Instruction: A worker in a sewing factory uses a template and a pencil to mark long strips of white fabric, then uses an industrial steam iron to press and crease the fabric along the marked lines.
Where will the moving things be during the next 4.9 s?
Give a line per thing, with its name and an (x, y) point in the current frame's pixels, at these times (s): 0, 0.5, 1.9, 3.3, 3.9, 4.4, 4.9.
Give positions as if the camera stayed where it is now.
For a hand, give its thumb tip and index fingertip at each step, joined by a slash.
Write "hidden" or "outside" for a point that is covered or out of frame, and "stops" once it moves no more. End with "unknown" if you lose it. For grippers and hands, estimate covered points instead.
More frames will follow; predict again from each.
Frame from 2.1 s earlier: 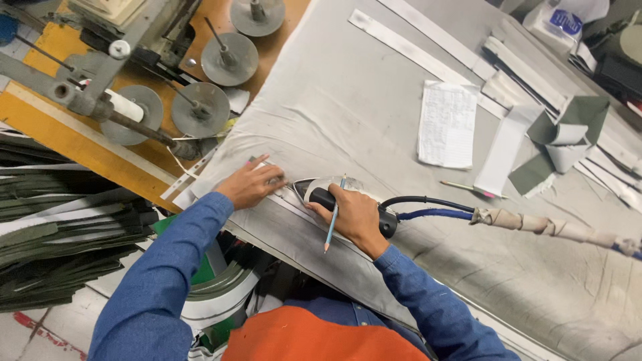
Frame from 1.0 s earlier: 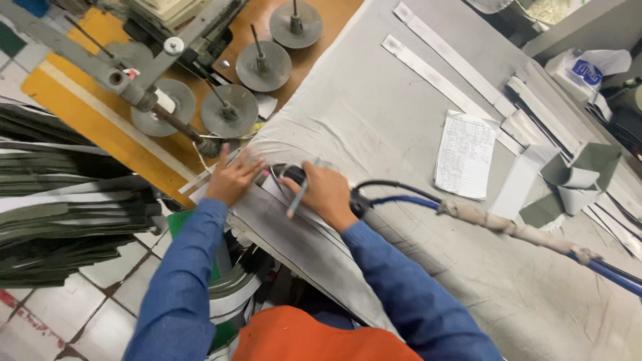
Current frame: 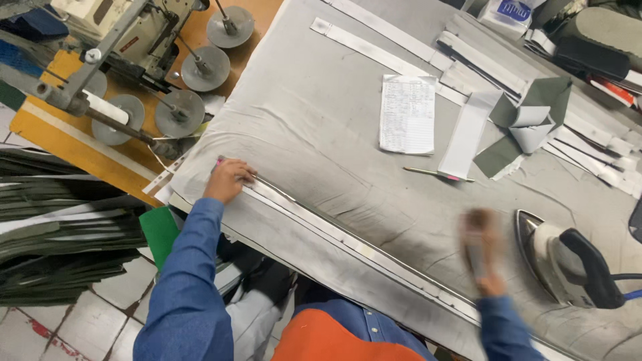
light blue pencil: (475, 256) (264, 207) (517, 347) (508, 336) (503, 339) (419, 315) hidden
long narrow white template: (393, 271) (393, 271) (393, 271) (441, 297) (397, 301) (378, 287) (467, 285)
white and olive fabric strip: (381, 273) (381, 273) (381, 273) (381, 273) (375, 287) (205, 279) (205, 279)
left hand: (244, 185)/(254, 185) (249, 182)/(255, 181) (462, 317)/(481, 313) (443, 307)/(402, 280) (306, 280)/(294, 268) (264, 319)/(259, 317) (255, 321)/(263, 329)
right hand: (470, 222)/(474, 213) (252, 206)/(255, 200) (511, 353)/(504, 341) (498, 328)/(494, 323) (464, 343)/(473, 335) (408, 309)/(402, 300) (479, 318)/(478, 304)

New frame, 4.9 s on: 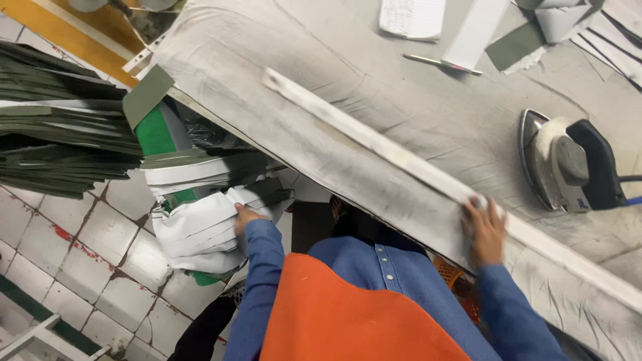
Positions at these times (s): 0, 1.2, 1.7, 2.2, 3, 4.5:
light blue pencil: hidden outside (629, 340) (611, 328) (586, 253) outside
long narrow white template: (456, 193) (418, 157) (418, 157) (418, 157) (416, 162) (442, 213)
white and olive fabric strip: (236, 209) (406, 215) (426, 205) (440, 208) (419, 195) (419, 195)
left hand: (236, 210)/(247, 223) (331, 135)/(309, 102) unknown
right hand: (463, 222)/(464, 207) outside/(583, 356) (605, 329)/(615, 327) (621, 321)/(617, 310) (590, 250)/(592, 230) outside

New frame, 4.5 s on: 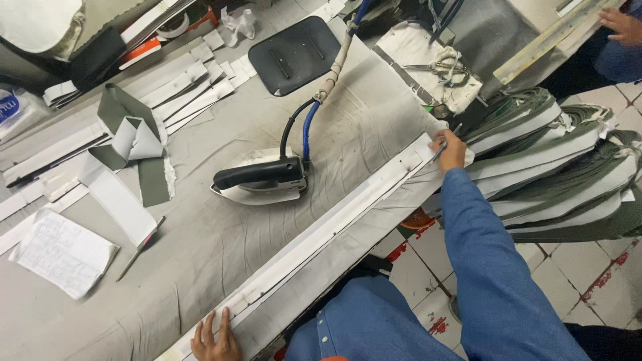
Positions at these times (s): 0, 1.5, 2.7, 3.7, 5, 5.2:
light blue pencil: (445, 142) (417, 180) (244, 303) outside outside outside
long narrow white template: (291, 259) (271, 285) (273, 270) (290, 264) stops
white and olive fabric strip: (286, 252) (286, 252) (257, 279) (290, 275) stops
left hand: (222, 327)/(227, 315) (240, 314)/(202, 330) outside outside outside outside
right hand: (430, 147)/(434, 141) (415, 181)/(403, 169) (242, 294)/(223, 314) outside outside outside

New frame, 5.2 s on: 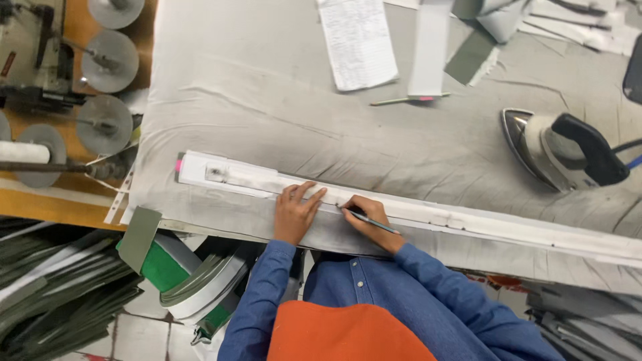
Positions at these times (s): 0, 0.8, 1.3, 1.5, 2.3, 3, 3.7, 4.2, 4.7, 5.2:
light blue pencil: (369, 221) (470, 258) (498, 266) (506, 272) (607, 294) outside outside outside outside (630, 164)
white and olive fabric strip: (411, 221) (411, 221) (411, 221) (411, 221) (411, 221) (411, 221) (411, 221) (467, 231) (503, 237) (614, 251)
left hand: (321, 206)/(326, 194) (421, 225)/(438, 213) (417, 223)/(434, 216) (418, 225)/(435, 217) (540, 249)/(557, 244) outside outside outside outside outside
right hand: (342, 215)/(344, 212) (440, 237)/(441, 238) (477, 243)/(477, 243) (484, 251)/(486, 252) (589, 271)/(589, 271) outside outside outside outside (632, 162)/(625, 155)

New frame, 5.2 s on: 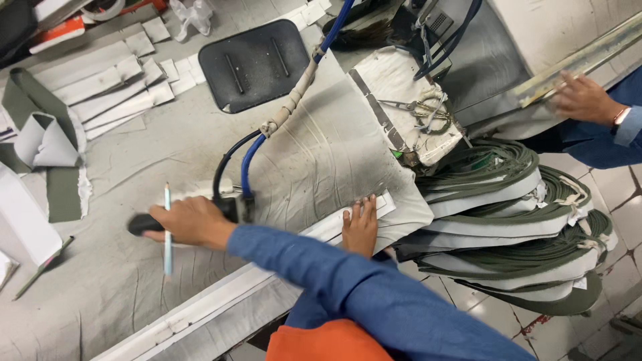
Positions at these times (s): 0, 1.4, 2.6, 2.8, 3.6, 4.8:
steam iron with black handle: (191, 214) (371, 192) (276, 249) (248, 268) (93, 358) outside
light blue pencil: (167, 229) (377, 205) (264, 279) (230, 304) outside outside
white and olive fabric strip: (216, 309) (177, 337) (144, 358) outside (145, 358) outside
left hand: (367, 217)/(372, 202) (332, 244)/(326, 227) (216, 304)/(221, 294) (194, 323)/(198, 314) outside outside
right hand: (143, 241)/(163, 221) (357, 225)/(358, 202) (244, 301)/(252, 276) (211, 327)/(220, 299) outside outside

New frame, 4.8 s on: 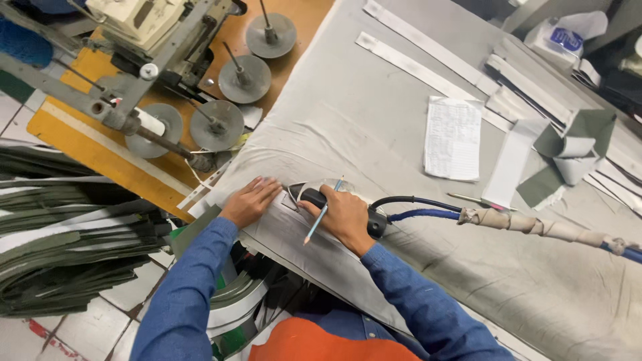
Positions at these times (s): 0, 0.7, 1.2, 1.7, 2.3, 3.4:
steam iron with black handle: (336, 206) (422, 240) (607, 289) stops
light blue pencil: (323, 212) (427, 250) (549, 274) (345, 243) (335, 249) outside
white and olive fabric strip: (386, 283) (435, 308) stops
left hand: (272, 203)/(281, 194) (329, 268)/(337, 258) (337, 229)/(348, 220) (290, 202)/(293, 203) (304, 214)/(311, 221) outside
right hand: (301, 209)/(324, 206) (415, 235)/(431, 239) (555, 255)/(556, 258) (328, 236)/(326, 225) (326, 246)/(327, 241) outside

